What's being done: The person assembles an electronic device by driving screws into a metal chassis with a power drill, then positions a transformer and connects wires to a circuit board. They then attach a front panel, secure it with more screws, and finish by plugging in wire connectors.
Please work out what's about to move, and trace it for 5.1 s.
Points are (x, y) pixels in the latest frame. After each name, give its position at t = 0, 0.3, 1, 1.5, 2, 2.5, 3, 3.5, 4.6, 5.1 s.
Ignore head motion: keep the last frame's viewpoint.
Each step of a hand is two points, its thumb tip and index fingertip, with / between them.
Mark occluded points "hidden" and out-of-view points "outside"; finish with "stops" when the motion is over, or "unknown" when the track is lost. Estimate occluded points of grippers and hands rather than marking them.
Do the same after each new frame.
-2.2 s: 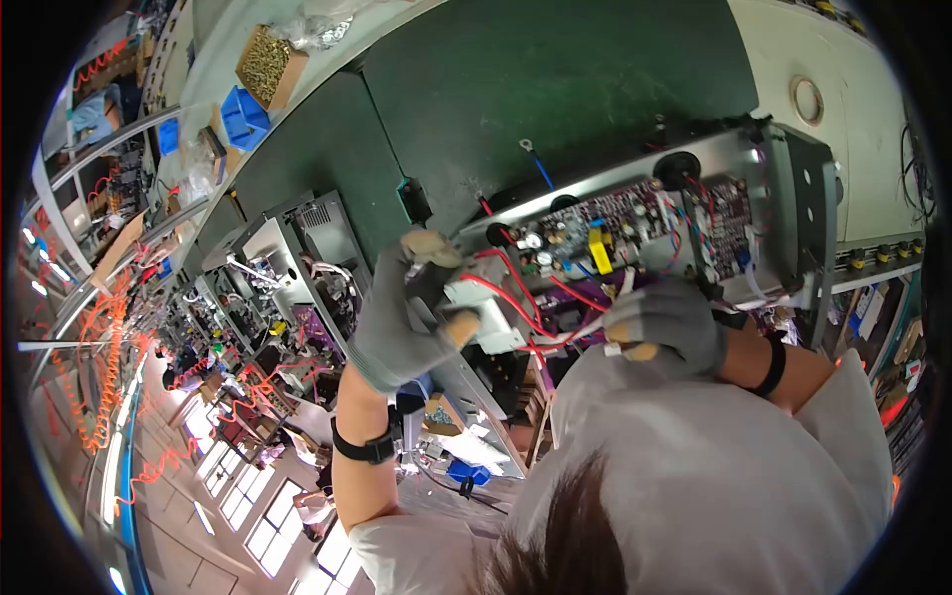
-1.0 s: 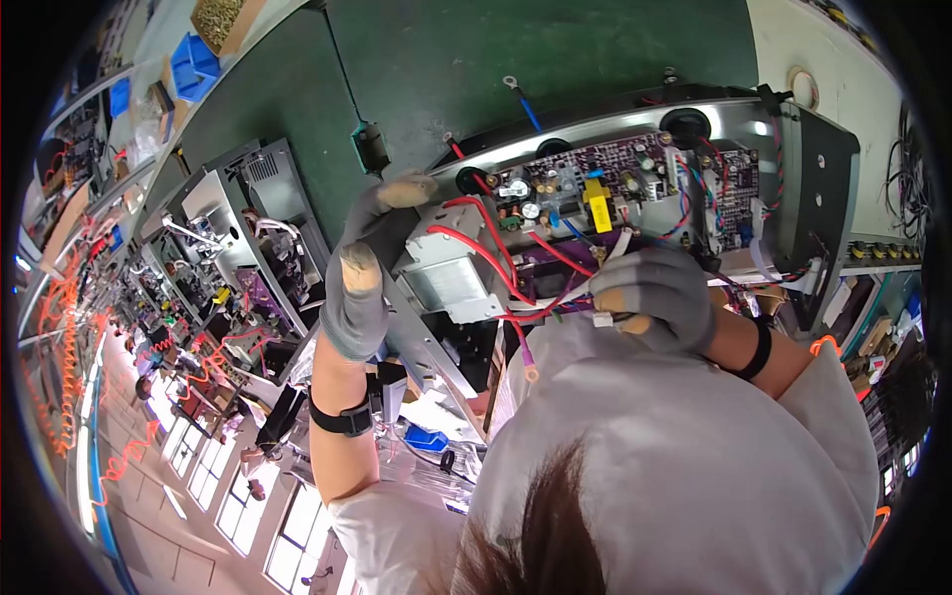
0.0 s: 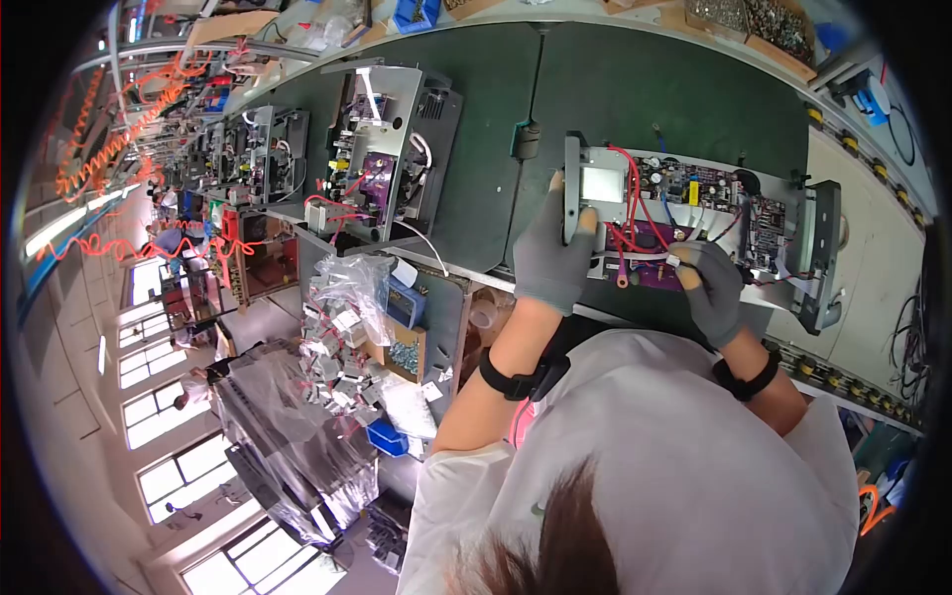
open metal chassis with circuit boards: (692, 220) (703, 215) (724, 212) (682, 226) stops
short wire with white connectors: (672, 260) (665, 251) (679, 226) (726, 219) (340, 187) hidden hidden hidden hidden hidden
left hand: (593, 215)/(560, 175) (589, 208)/(555, 168) (600, 212)/(563, 168) (413, 258)/(397, 238) (304, 217)/(293, 204) (304, 221)/(298, 205) stops
right hand: (683, 267)/(678, 251) (676, 266)/(672, 249) (683, 240)/(688, 229) (727, 242)/(729, 219) (345, 173)/(337, 178) (366, 197)/(357, 193) (353, 193)/(354, 192) (357, 192)/(355, 191) (353, 201)/(353, 198) (346, 190)/(343, 186)

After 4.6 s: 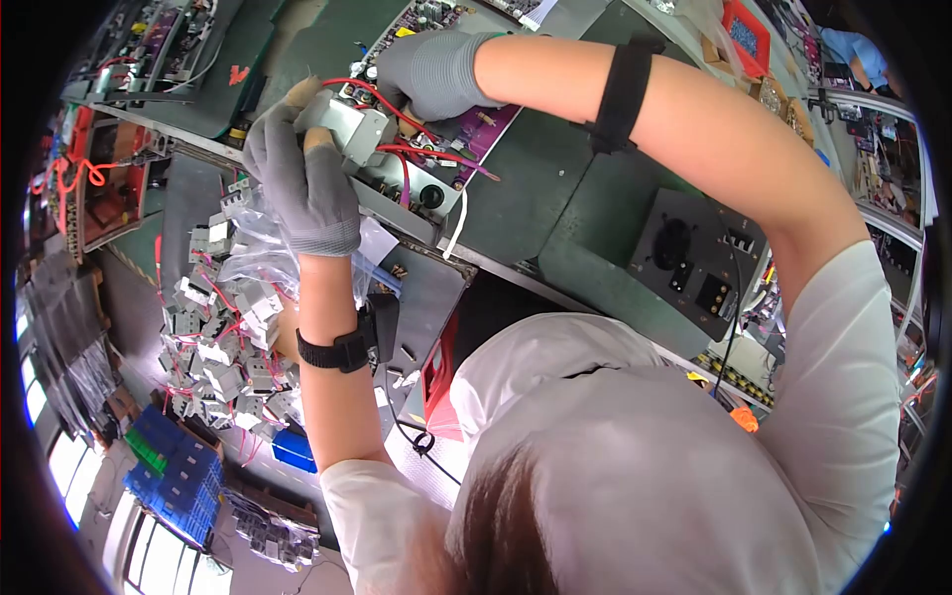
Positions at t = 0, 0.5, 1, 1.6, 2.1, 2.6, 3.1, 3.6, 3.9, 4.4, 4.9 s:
open metal chassis with circuit boards: (707, 268) (707, 268) (707, 268) (763, 312) (769, 333) (769, 331) (768, 329) (777, 334) (775, 324) (781, 306) (785, 313)
green work pallet: (647, 216) (647, 216) (670, 211) (698, 247) (722, 276) (722, 269) (716, 268) (731, 255) (724, 255) (709, 253) (719, 257)
short red and black wire with white connectors: hidden hidden hidden hidden hidden hidden hidden hidden hidden (634, 165) (768, 272)
left hand: (318, 136)/(315, 91) (318, 137)/(312, 92) (572, 261)/(593, 223) (619, 286)/(642, 272) (625, 187)/(610, 159) (632, 177)/(646, 167) (630, 178)/(635, 167) (613, 184)/(619, 164) (615, 183)/(613, 163) (624, 161)/(629, 147) (751, 257)/(753, 243)
right hand: (412, 120)/(401, 111) (470, 103)/(445, 88) (763, 287)/(792, 263) (763, 327)/(782, 322) (780, 351)/(791, 351) (781, 346)/(791, 349) (779, 345)/(789, 350) (779, 347)/(789, 352) (785, 326)/(786, 332) (797, 284)/(797, 288) (776, 302)/(787, 291)

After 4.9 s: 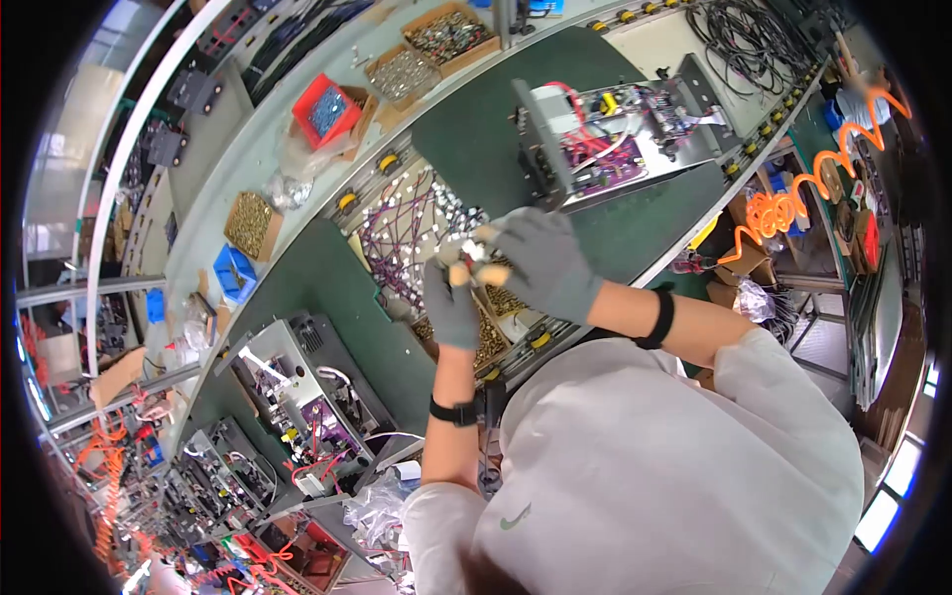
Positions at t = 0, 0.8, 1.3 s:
short red and black wire with white connectors: (470, 254) (541, 285) (555, 238)
left hand: (457, 267)/(450, 250) (543, 293)/(528, 288) (542, 247)/(529, 243)
right hand: (497, 261)/(489, 237) (572, 271)/(565, 279) (594, 227)/(585, 220)

